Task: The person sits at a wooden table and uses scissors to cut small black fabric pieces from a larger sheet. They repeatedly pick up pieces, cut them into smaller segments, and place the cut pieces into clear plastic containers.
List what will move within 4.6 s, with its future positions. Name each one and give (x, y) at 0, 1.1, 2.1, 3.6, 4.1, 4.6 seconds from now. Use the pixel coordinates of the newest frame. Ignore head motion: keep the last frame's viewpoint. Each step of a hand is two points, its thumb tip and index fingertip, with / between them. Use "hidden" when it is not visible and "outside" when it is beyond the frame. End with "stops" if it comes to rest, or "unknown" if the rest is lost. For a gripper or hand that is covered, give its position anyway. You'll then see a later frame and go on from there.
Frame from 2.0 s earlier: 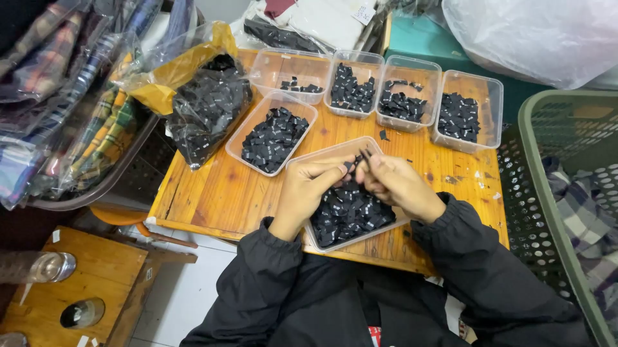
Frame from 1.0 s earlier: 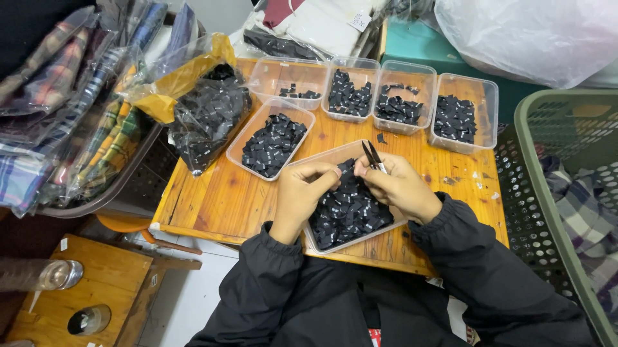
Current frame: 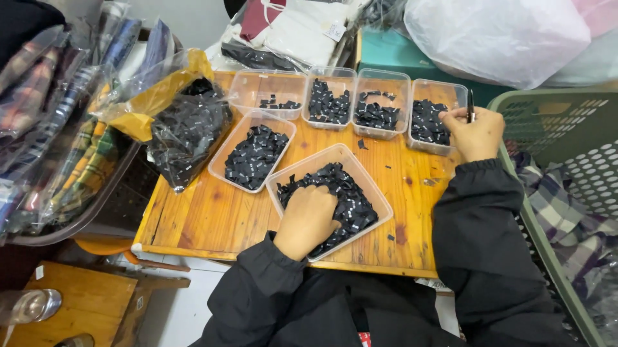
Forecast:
black thread snips: (470, 107) (359, 166) (352, 182) (348, 184) (353, 178) (352, 181)
left hand: (334, 225)/(329, 209) (328, 186)/(331, 179) (319, 197)/(326, 188) (322, 225)/(325, 203) (317, 184)/(328, 173) (325, 184)/(332, 181)
right hand: (444, 117)/(451, 117) (341, 170)/(338, 171) (337, 182)/(331, 180) (335, 186)/(332, 180) (335, 188)/(328, 178) (336, 182)/(332, 185)

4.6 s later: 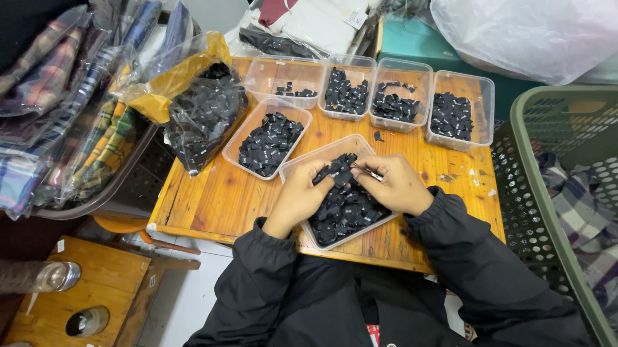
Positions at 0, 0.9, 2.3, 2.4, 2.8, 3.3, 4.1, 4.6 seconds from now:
black thread snips: (369, 172) (373, 164) (372, 166) (371, 166) (381, 152) (363, 173) (360, 184) (360, 184)
left hand: (341, 173)/(348, 171) (355, 193)/(352, 160) (333, 173)/(350, 177) (336, 173)/(350, 179) (344, 173)/(349, 171) (343, 169)/(346, 166) (340, 173)/(342, 174) (344, 175)/(344, 175)
right hand: (353, 172)/(348, 174) (357, 168)/(351, 167) (354, 169)/(348, 169) (353, 169)/(347, 170) (361, 156)/(359, 159) (371, 158)/(351, 182) (357, 169)/(357, 197) (357, 170)/(360, 196)

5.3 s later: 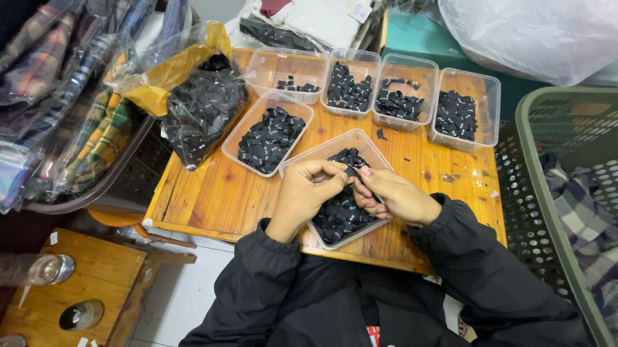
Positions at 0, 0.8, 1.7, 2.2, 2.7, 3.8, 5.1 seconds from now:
black thread snips: (363, 182) (363, 183) (378, 164) (377, 160) (379, 162) (377, 163) (358, 181)
left hand: (349, 175)/(348, 175) (349, 178)/(349, 176) (351, 181)/(350, 177) (340, 169)/(343, 167) (336, 165)/(346, 169) (350, 176)/(351, 176) (347, 178)/(347, 180)
right hand: (360, 168)/(365, 195) (360, 167)/(366, 196) (355, 173)/(354, 170) (358, 169)/(354, 167) (355, 171)/(354, 169) (353, 177)/(352, 170) (356, 167)/(355, 199)

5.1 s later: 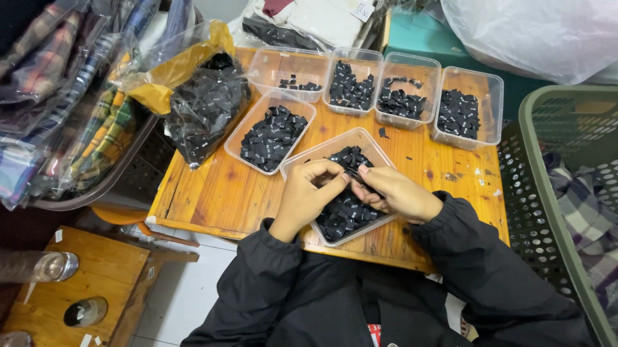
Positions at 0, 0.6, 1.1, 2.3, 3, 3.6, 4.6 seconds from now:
black thread snips: (359, 179) (359, 180) (359, 181) (369, 176) (372, 163) (493, 110) (505, 100)
small black fabric label: (348, 173) (348, 174) (348, 175) (349, 175) (353, 173) (445, 123) (475, 101)
left hand: (349, 175)/(348, 177) (349, 178)/(349, 182) (348, 178)/(348, 183) (347, 176)/(350, 181) (329, 176)/(348, 175) (354, 199)/(356, 193) (362, 186)/(367, 182)
right hand: (358, 165)/(357, 197) (355, 167)/(364, 194) (357, 167)/(367, 195) (363, 160)/(362, 189) (357, 171)/(355, 174) (458, 116)/(459, 110) (474, 103)/(476, 101)

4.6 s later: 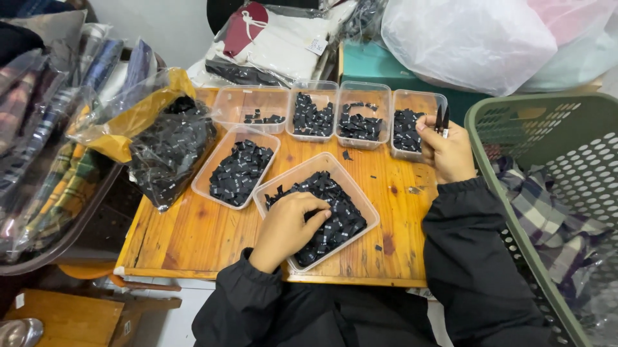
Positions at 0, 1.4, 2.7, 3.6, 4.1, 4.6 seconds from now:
black thread snips: (442, 120) (432, 124) (344, 132) (346, 187) stops
left hand: (325, 213)/(330, 208) (330, 223)/(330, 219) (306, 190)/(309, 180) (305, 192)/(312, 181) (331, 227)/(335, 202) (321, 215)/(321, 214)
right hand: (417, 125)/(418, 123) (412, 125)/(413, 123) (321, 136)/(321, 137) (328, 193)/(327, 191) (331, 188)/(323, 177) (330, 191)/(324, 181)

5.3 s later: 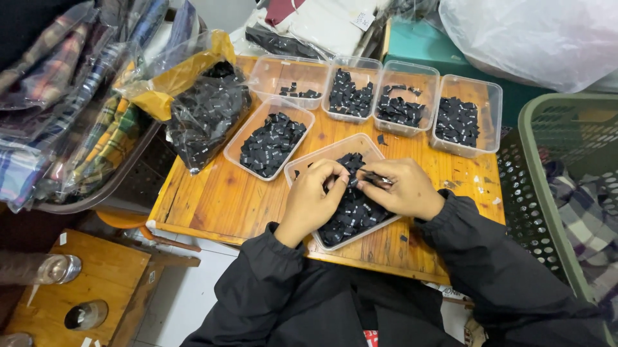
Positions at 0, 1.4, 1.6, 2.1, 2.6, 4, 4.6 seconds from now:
left hand: (344, 178)/(346, 178) (345, 176)/(349, 164) (343, 177)/(349, 165) (340, 175)/(349, 164) (343, 179)/(346, 161) (345, 167)/(357, 168) (357, 177)/(362, 158)
right hand: (361, 184)/(357, 176) (363, 173)/(358, 172) (361, 178)/(360, 178) (363, 175)/(359, 175) (363, 177)/(362, 175) (357, 175)/(355, 171) (364, 172)/(364, 172)

